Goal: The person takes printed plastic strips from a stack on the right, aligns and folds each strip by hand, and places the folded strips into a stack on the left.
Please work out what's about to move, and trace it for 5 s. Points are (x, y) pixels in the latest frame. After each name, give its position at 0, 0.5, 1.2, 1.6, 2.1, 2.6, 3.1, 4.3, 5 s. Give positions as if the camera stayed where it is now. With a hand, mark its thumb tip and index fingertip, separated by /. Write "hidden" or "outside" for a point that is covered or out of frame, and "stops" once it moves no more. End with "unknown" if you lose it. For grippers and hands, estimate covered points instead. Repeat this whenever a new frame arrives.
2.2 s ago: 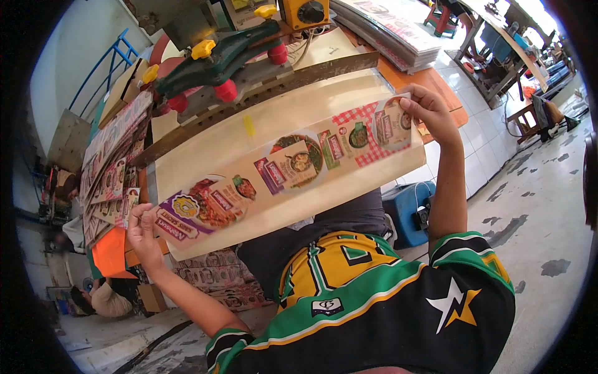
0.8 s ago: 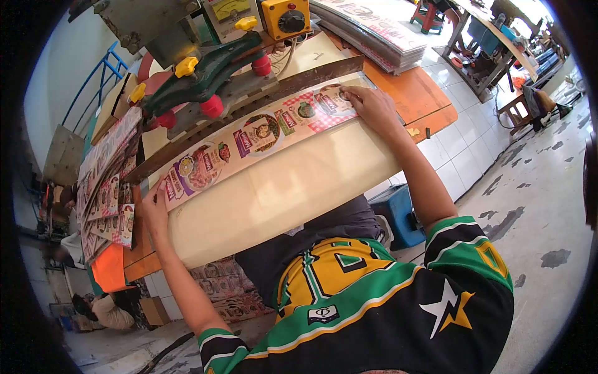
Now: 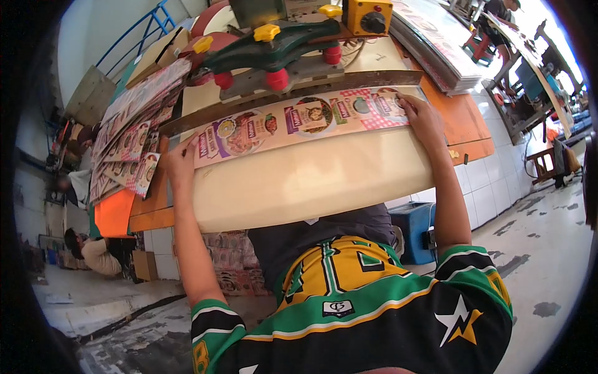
left hand: (194, 139)/(194, 133) (194, 139)/(193, 133) (194, 138)/(194, 133) (195, 138)/(194, 133) (194, 139)/(193, 133) (192, 153)/(192, 146) (192, 169)/(192, 160) stops
right hand: (402, 101)/(401, 96) (403, 101)/(401, 96) (405, 102)/(403, 96) (404, 101)/(402, 96) (404, 101)/(402, 96) (408, 107)/(404, 101) (413, 115)/(409, 107) stops

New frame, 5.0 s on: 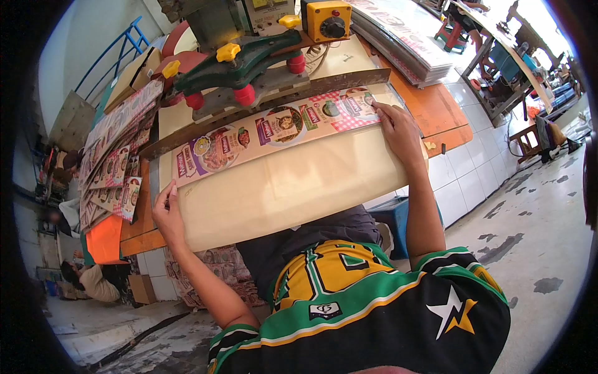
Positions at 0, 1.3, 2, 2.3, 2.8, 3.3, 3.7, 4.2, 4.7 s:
left hand: (173, 188)/(172, 180) (173, 187)/(172, 180) (171, 172)/(170, 161) (175, 163)/(174, 153) stops
right hand: (383, 111)/(378, 105) (383, 112)/(378, 103) (374, 103)/(373, 95) (369, 98)/(368, 90) stops

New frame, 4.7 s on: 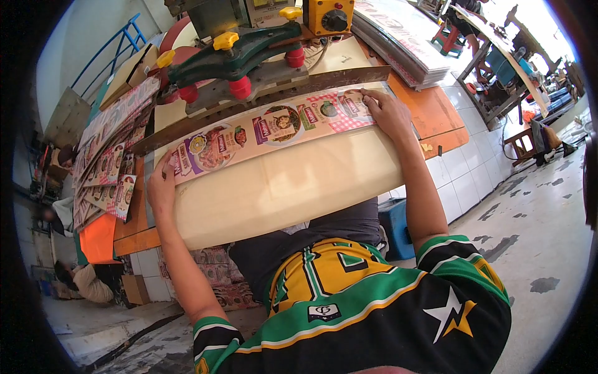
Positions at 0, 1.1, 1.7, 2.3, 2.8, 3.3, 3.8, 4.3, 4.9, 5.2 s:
printed plastic strip: (269, 127) (274, 132) (274, 141) (272, 140) (272, 141) (272, 146) stops
left hand: (170, 163)/(168, 151) (168, 169)/(166, 166) (154, 169)/(152, 166) (142, 171)/(147, 173) (140, 172)/(146, 177) (138, 174)/(145, 183) stops
right hand: (368, 98)/(366, 93) (376, 94)/(374, 92) (386, 86)/(381, 99) (394, 84)/(390, 96) (395, 84)/(391, 97) (399, 83)/(388, 93) (408, 82)/(398, 100) (411, 81)/(399, 98) (409, 82)/(393, 85) (407, 83)/(391, 86)

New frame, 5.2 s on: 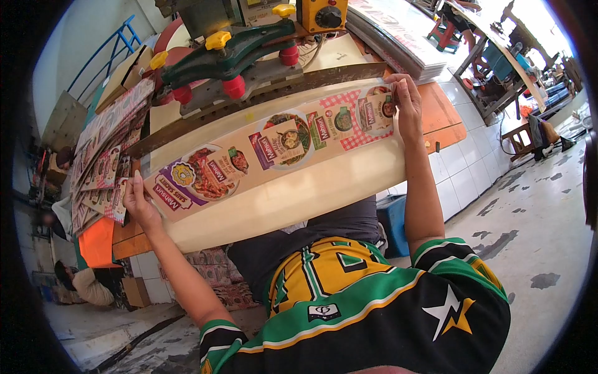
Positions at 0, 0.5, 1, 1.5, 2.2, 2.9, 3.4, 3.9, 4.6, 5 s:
printed plastic strip: (270, 147) (270, 147) (269, 148) (269, 149) (281, 178) (279, 220) (288, 220) (288, 224) stops
left hand: (134, 177)/(142, 184) (135, 177)/(142, 185) (135, 177)/(142, 184) (135, 176)/(142, 184) (142, 238)/(153, 247) (260, 178)/(254, 167) (292, 148)/(292, 148) (293, 149)/(287, 155) (273, 152)/(286, 153) (249, 157)/(271, 159)
right hand: (403, 80)/(387, 83) (398, 82)/(387, 84) (395, 84)/(381, 82) (394, 80)/(381, 77) (376, 100)/(367, 96) (307, 174)/(310, 165) (306, 184)/(312, 173) (304, 189)/(314, 177) (294, 189)/(295, 177) (290, 191)/(297, 182)

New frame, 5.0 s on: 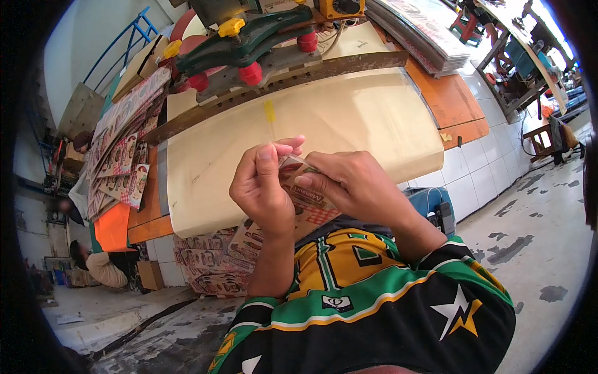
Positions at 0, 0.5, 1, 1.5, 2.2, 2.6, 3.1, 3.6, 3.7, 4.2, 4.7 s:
printed plastic strip: (297, 215) (287, 213) (414, 175) (398, 120) (380, 152) (350, 163) (394, 195) (363, 131) (363, 124) (265, 151) (170, 179)
left hand: (263, 146)/(286, 148) (180, 171)/(181, 174) (94, 253)/(96, 256) (115, 213)/(120, 207) (222, 169)/(230, 168) (160, 179)/(172, 177) (126, 237)/(125, 235) (121, 336)/(122, 319) (121, 338)/(123, 319) (212, 244)/(213, 221) (154, 226)/(155, 216)
right hand: (305, 181)/(313, 172) (354, 168)/(356, 163) (516, 96)/(503, 89) (505, 90)/(493, 80) (510, 98)/(497, 86) (500, 138)/(486, 116) (512, 168)/(502, 145) (505, 125)/(497, 111) (501, 124)/(493, 110) (421, 121)/(409, 107) (366, 138)/(351, 139)

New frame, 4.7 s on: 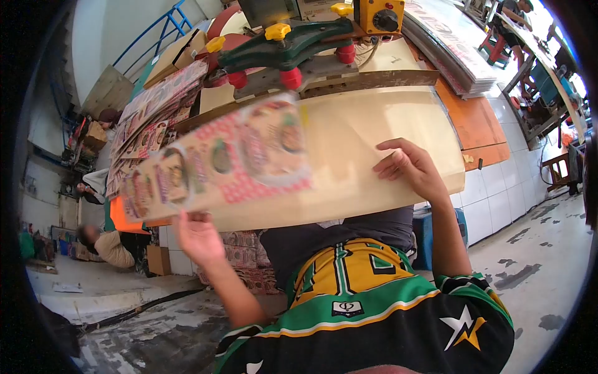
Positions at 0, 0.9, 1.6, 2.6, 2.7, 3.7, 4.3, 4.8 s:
printed plastic strip: (201, 168) (161, 102) (172, 92) (165, 93) stops
printed plastic strip: (452, 41) (452, 41) (452, 41) (452, 41) (452, 41) (452, 32) (445, 15) (510, 50)
left hand: (177, 212)/(179, 202) (144, 109)/(148, 109) (150, 109)/(151, 110) (147, 113)/(142, 115) (145, 111)/(138, 112) (219, 183)/(209, 165) (219, 181)/(213, 168) (218, 182)/(216, 170)
right hand: (395, 152)/(380, 151) (404, 147)/(393, 147) (405, 149)/(394, 149) (496, 70)/(498, 74) (494, 72)/(496, 76) (499, 60)/(498, 63) (494, 49)/(492, 47) (552, 131)/(551, 121)

